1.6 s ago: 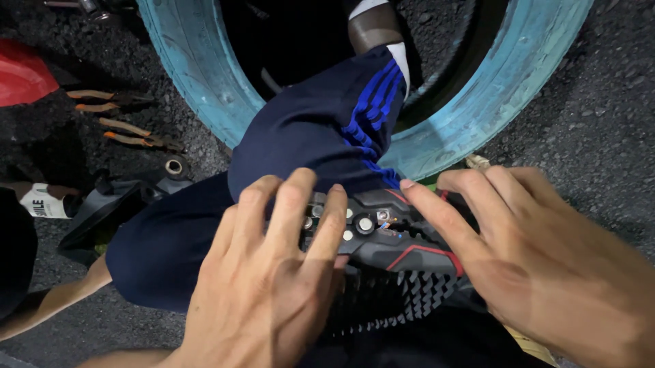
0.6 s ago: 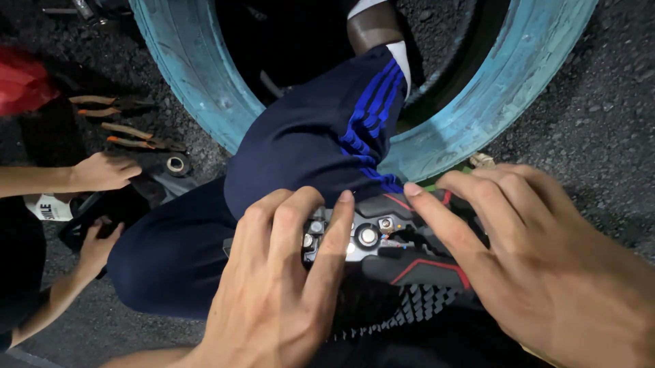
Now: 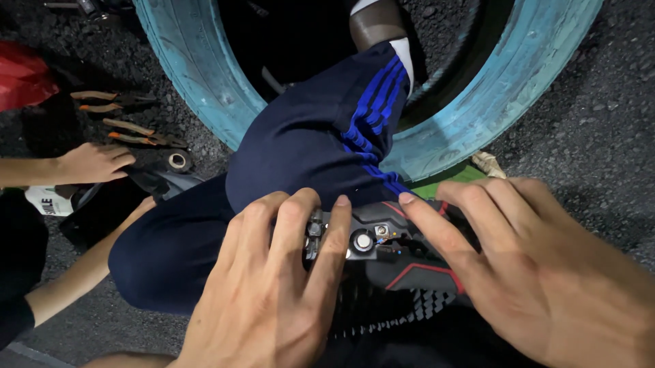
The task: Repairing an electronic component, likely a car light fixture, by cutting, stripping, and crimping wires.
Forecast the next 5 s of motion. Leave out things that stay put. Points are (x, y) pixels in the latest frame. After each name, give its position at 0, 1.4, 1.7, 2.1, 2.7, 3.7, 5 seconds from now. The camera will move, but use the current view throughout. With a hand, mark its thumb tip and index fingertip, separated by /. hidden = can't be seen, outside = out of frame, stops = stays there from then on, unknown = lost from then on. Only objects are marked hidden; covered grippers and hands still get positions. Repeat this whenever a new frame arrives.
black and red wire stripper: (391, 245) (388, 246) (388, 244) (389, 245) (386, 242) (356, 271) (351, 250)
gray finned light fixture with short wires: (381, 310) (377, 306) (377, 304) (377, 304) (371, 303) (338, 322) (323, 307)
left hand: (328, 268)/(344, 196) (326, 261)/(335, 194) (324, 268)/(337, 196) (326, 263)/(338, 202) (317, 253)/(327, 193) (278, 271)/(211, 244) (267, 268)/(214, 221)
right hand: (464, 274)/(412, 198) (457, 267)/(425, 196) (459, 269)/(426, 195) (462, 270)/(430, 195) (447, 264)/(424, 193) (457, 279)/(414, 211) (454, 256)/(411, 193)

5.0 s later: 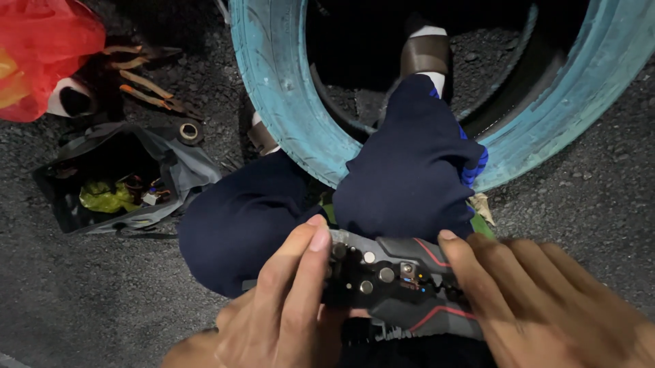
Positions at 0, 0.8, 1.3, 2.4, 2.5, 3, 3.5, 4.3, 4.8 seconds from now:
black and red wire stripper: (414, 283) (416, 285) (602, 103) (568, 124) (567, 119) hidden hidden hidden hidden
gray finned light fixture with short wires: (379, 335) (378, 344) (395, 313) (383, 308) (386, 300) (358, 312) (335, 311) (334, 318) (351, 316)
left hand: (343, 290)/(314, 232) (362, 286)/(322, 236) (365, 288)/(357, 250) (379, 243)/(378, 231) (375, 237)/(372, 229) (359, 287)/(371, 260) (349, 258)/(344, 242) (352, 270)/(339, 259) (365, 262)/(354, 253)
right hand: (474, 299)/(454, 237) (477, 292)/(446, 225) (543, 167)/(559, 121) (528, 178)/(538, 152) (521, 167)/(543, 139) (510, 137)/(532, 117) (407, 230)/(401, 198) (424, 244)/(420, 225) (412, 248)/(404, 218)

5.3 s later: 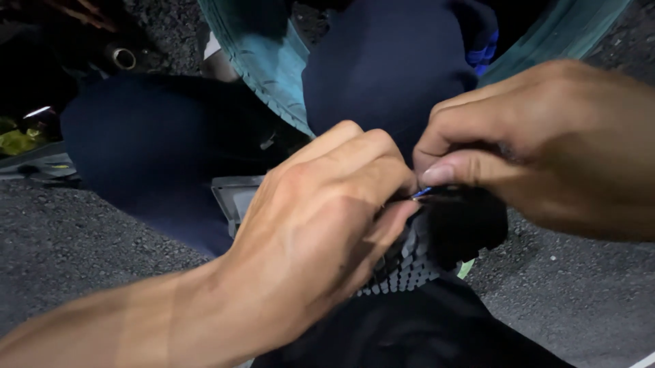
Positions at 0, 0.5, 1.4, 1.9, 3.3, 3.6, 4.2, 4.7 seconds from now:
black and red wire stripper: hidden hidden hidden hidden outside (579, 148) (528, 157) (527, 168)
gray finned light fixture with short wires: (399, 264) (409, 270) (424, 258) (431, 267) (421, 251) (401, 260) (291, 237) (270, 232)
left hand: (410, 215)/(404, 196) (418, 215)/(416, 197) (424, 206)/(422, 185) (433, 219)/(431, 203) (417, 225)/(433, 190) (388, 217)/(394, 191) (360, 210)/(342, 176) (352, 200)/(335, 167)
right hand: (437, 201)/(432, 183) (442, 216)/(446, 183) (432, 232)/(448, 221) (443, 242)/(450, 222) (646, 41)/outside (585, 204)/(540, 136) (560, 206)/(539, 171) (554, 238)/(538, 165)

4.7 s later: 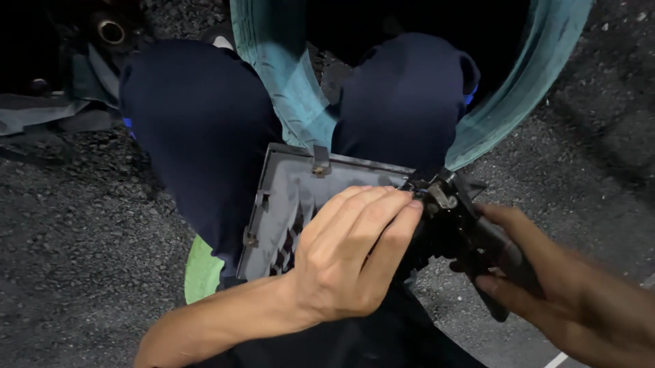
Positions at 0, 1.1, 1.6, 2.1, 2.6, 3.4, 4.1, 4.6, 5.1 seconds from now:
black and red wire stripper: (471, 233) (475, 215) (475, 217) (479, 213) (477, 217) (495, 222) (507, 217) (479, 217) (470, 223)
gray finned light fixture with short wires: (327, 235) (338, 233) (336, 233) (338, 232) (339, 232) (334, 225) (345, 235) (364, 250) (367, 245)
left hand: (407, 223)/(412, 196) (410, 216)/(411, 193) (408, 218)/(410, 190) (401, 215)/(406, 188) (403, 218)/(407, 191) (401, 210)/(404, 186) (412, 224)/(418, 202) (409, 223)/(418, 222) (407, 222)/(425, 221)
right hand: (484, 285)/(475, 233) (490, 274)/(489, 217) (474, 270)/(472, 213) (478, 261)/(477, 228) (489, 265)/(485, 223) (480, 268)/(491, 229) (511, 255)/(487, 214) (481, 256)/(469, 207) (475, 268)/(463, 220)

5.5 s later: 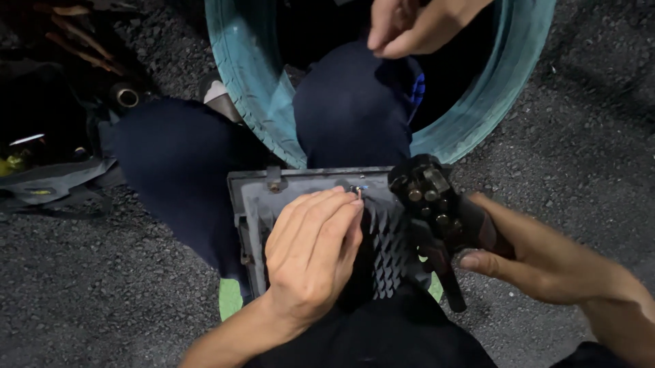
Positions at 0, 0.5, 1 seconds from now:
black and red wire stripper: (444, 220) (529, 179) (468, 169)
left hand: (351, 206)/(352, 198) (360, 210)/(358, 203) (271, 248)/(230, 222)
right hand: (464, 262)/(446, 223) (523, 220)/(520, 182) (460, 199)/(460, 163)

